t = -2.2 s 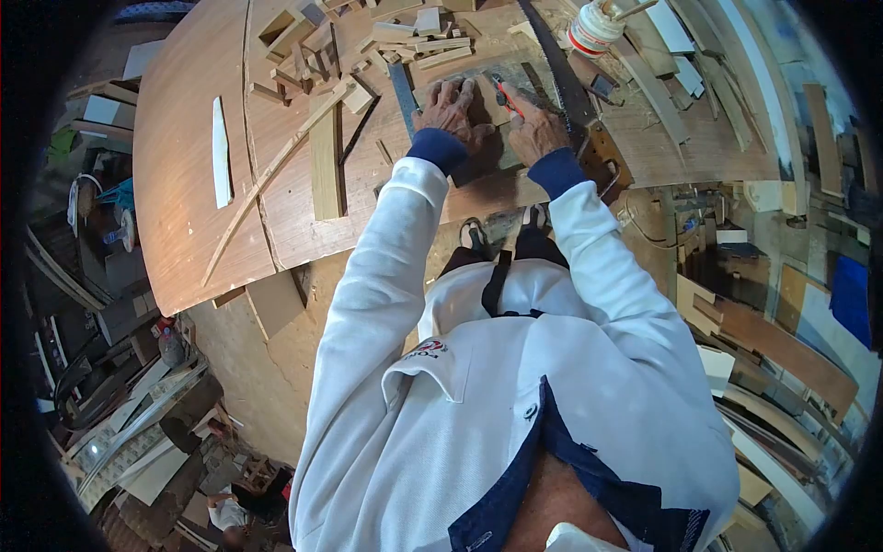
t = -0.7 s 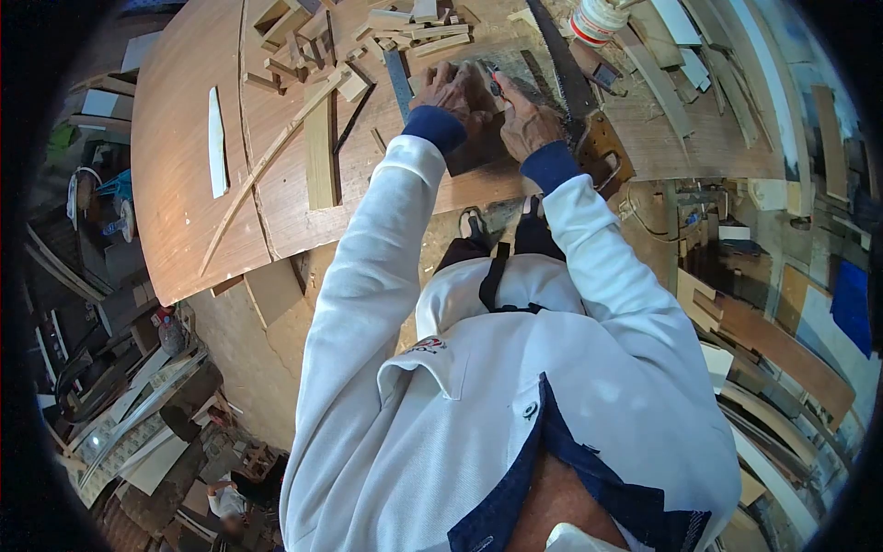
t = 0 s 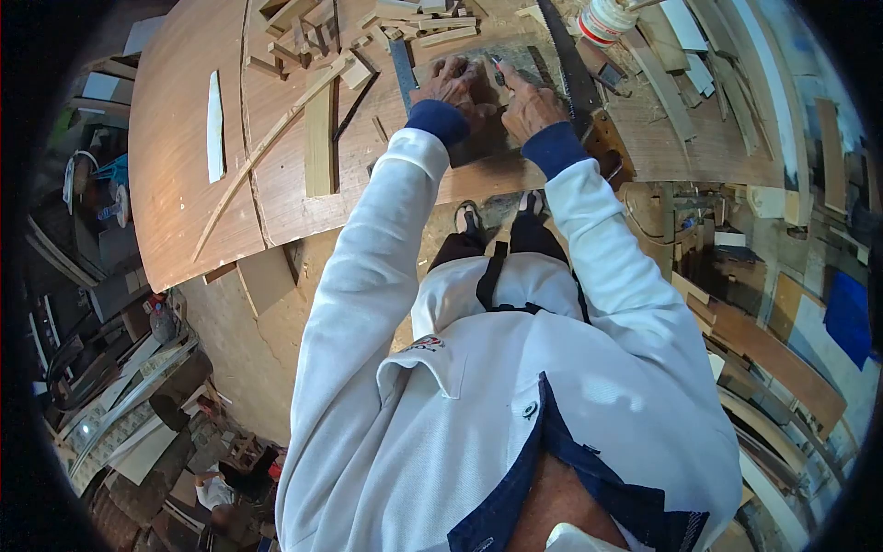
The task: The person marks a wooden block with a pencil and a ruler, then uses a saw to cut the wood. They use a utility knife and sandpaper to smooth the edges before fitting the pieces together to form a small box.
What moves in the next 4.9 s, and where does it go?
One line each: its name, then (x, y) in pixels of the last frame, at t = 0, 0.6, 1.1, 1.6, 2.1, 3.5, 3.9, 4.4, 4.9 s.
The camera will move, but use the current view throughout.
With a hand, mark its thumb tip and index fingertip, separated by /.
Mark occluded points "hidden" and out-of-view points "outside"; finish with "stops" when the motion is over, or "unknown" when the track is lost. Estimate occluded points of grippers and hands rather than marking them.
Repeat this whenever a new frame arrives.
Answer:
red utility knife: (499, 75) (505, 80) (508, 84) (512, 85) (508, 77) (506, 79) (510, 89) (510, 90) (517, 101)
right hand: (511, 102)/(501, 66) (519, 115)/(512, 73) (520, 122)/(510, 81) (528, 117)/(516, 84) (517, 98)/(510, 60) (519, 120)/(515, 104) (523, 127)/(514, 90) (523, 128)/(513, 90) (535, 143)/(526, 108)

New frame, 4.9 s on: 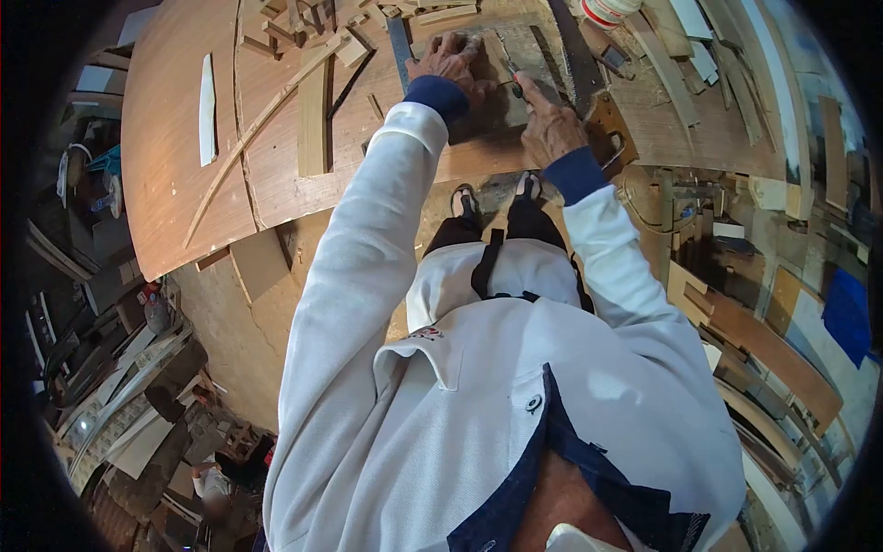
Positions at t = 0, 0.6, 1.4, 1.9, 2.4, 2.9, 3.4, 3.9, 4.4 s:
red utility knife: (517, 80) (532, 110) (650, 99) (653, 111) stops
hand saw with wooden handle: (581, 59) (581, 59) (581, 59) (581, 59) (591, 99) (613, 141) (622, 169) (598, 164) (601, 171)
small flat wooden piece: (487, 58) (487, 58) (485, 59) (500, 63) (515, 62) (494, 68) (532, 52) stops
left hand: (488, 84)/(478, 40) (488, 82)/(477, 36) (488, 88)/(472, 39) (505, 90)/(493, 42) (513, 91)/(511, 44) (487, 100)/(480, 57) (533, 83)/(530, 42) (531, 91)/(527, 43) (527, 89)/(528, 46)
right hand: (535, 123)/(526, 87) (541, 152)/(534, 106) (649, 107)/(655, 107) (610, 142)/(625, 134) (603, 187)/(612, 176) (620, 246)/(632, 225) (632, 265)/(646, 246) (612, 255)/(628, 235) (612, 265)/(630, 243)

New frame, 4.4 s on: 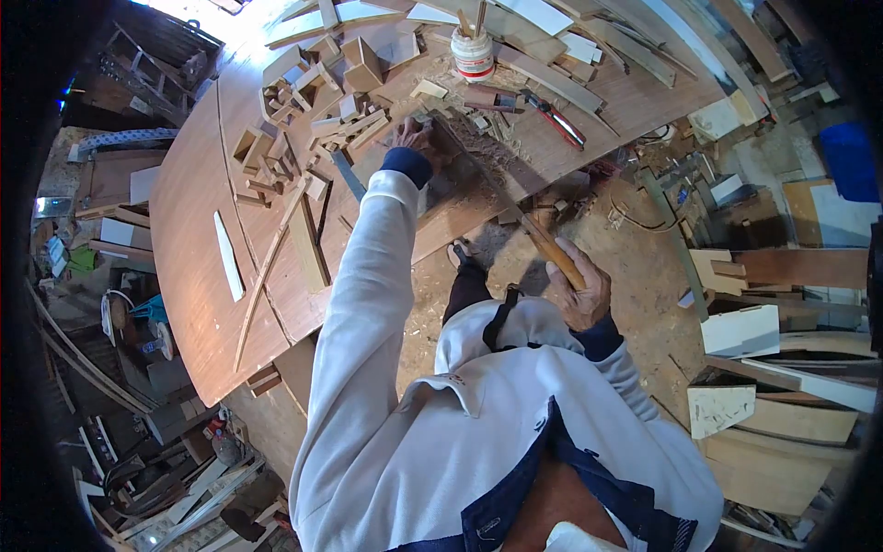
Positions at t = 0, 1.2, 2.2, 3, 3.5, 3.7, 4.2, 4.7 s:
hand saw with wooden handle: (502, 195) (487, 175) (504, 186) (486, 174) (488, 173) (497, 180) (488, 176) (481, 168)
right hand: (554, 266)/(561, 239) (536, 241)/(541, 210) (552, 252)/(556, 224) (540, 238)/(543, 209) (537, 232)/(541, 207) (548, 239)/(551, 213) (541, 233)/(545, 210) (529, 218)/(530, 190)

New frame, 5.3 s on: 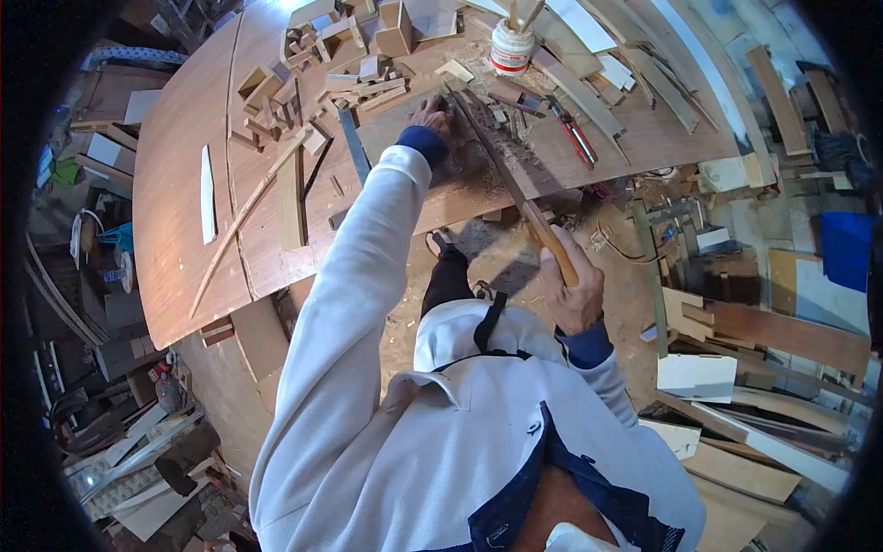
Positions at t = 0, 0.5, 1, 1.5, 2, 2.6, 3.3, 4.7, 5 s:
hand saw with wooden handle: (508, 181) (494, 148) (497, 155) (506, 173) (511, 182) (493, 142) (492, 142) (496, 152) (515, 187)
left hand: (441, 132)/(438, 127) (452, 138)/(450, 119) (444, 131)/(448, 117) (458, 146)/(457, 111) (453, 138)/(446, 122) (447, 131)/(446, 124) (449, 133)/(449, 123) (451, 130)/(447, 119) (452, 138)/(445, 124)
right hand: (549, 253)/(555, 229) (533, 217)/(540, 196) (537, 224)/(541, 199) (549, 247)/(558, 219) (550, 246)/(555, 221) (524, 202)/(531, 176) (525, 197)/(528, 175) (531, 217)/(538, 193) (558, 263)/(564, 241)

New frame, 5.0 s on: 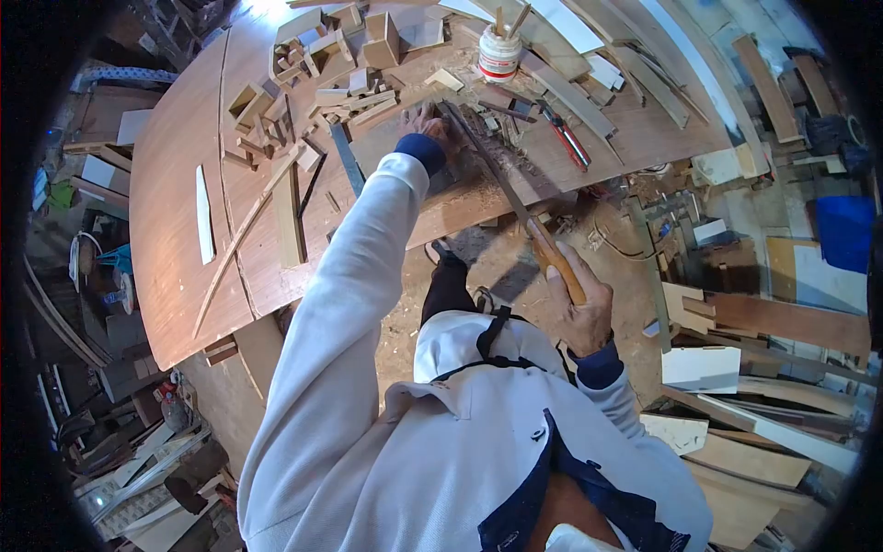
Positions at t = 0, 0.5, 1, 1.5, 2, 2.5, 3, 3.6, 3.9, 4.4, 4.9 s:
hand saw with wooden handle: (510, 196) (512, 194) (507, 188) (495, 165) (489, 156) (495, 165) (501, 175) (508, 189) (512, 186) (490, 147) (514, 190)
right hand: (556, 270)/(561, 247) (555, 262)/(563, 236) (553, 258)/(556, 234) (537, 230)/(542, 206) (528, 221)/(532, 199) (532, 230)/(537, 207) (543, 243)/(551, 220) (554, 262)/(561, 235) (555, 256)/(561, 231) (525, 204)/(532, 180) (554, 262)/(564, 235)

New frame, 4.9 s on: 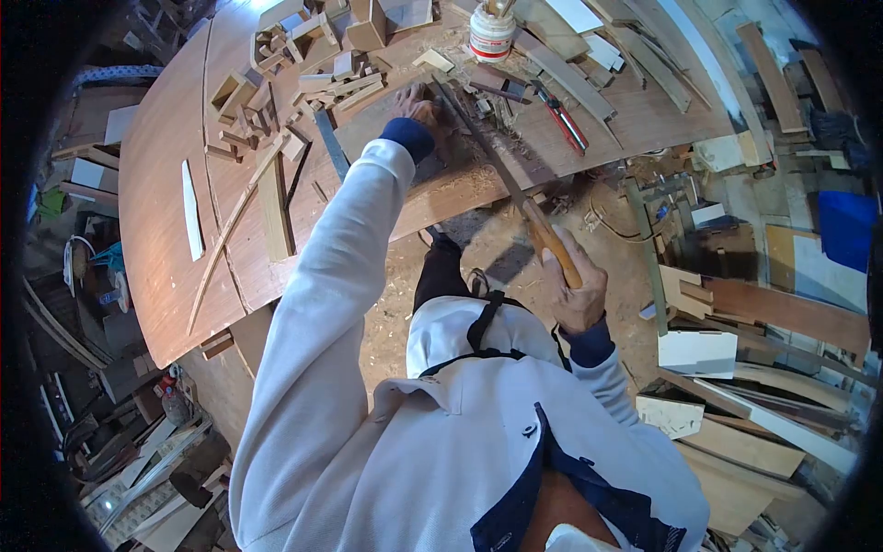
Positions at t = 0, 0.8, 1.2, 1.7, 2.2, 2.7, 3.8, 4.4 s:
hand saw with wooden handle: (506, 178) (480, 147) (491, 167) (488, 161) (511, 164) (532, 167) (517, 180) (505, 179)
small flat wooden piece: (440, 108) (434, 106) (434, 106) (435, 106) (435, 99) (445, 83) (418, 109) (429, 118)
left hand: (441, 128)/(434, 110) (438, 123)/(432, 108) (430, 113)/(429, 107) (433, 118)/(431, 108) (436, 124)/(424, 67) (432, 104)/(435, 83) (428, 126)/(415, 95) (445, 132)/(426, 93)
right hand: (550, 255)/(560, 226) (518, 221)/(528, 193) (528, 244)/(538, 215) (527, 235)/(535, 209) (549, 252)/(563, 229) (566, 257)/(579, 233) (554, 267)/(567, 243) (545, 257)/(553, 232)

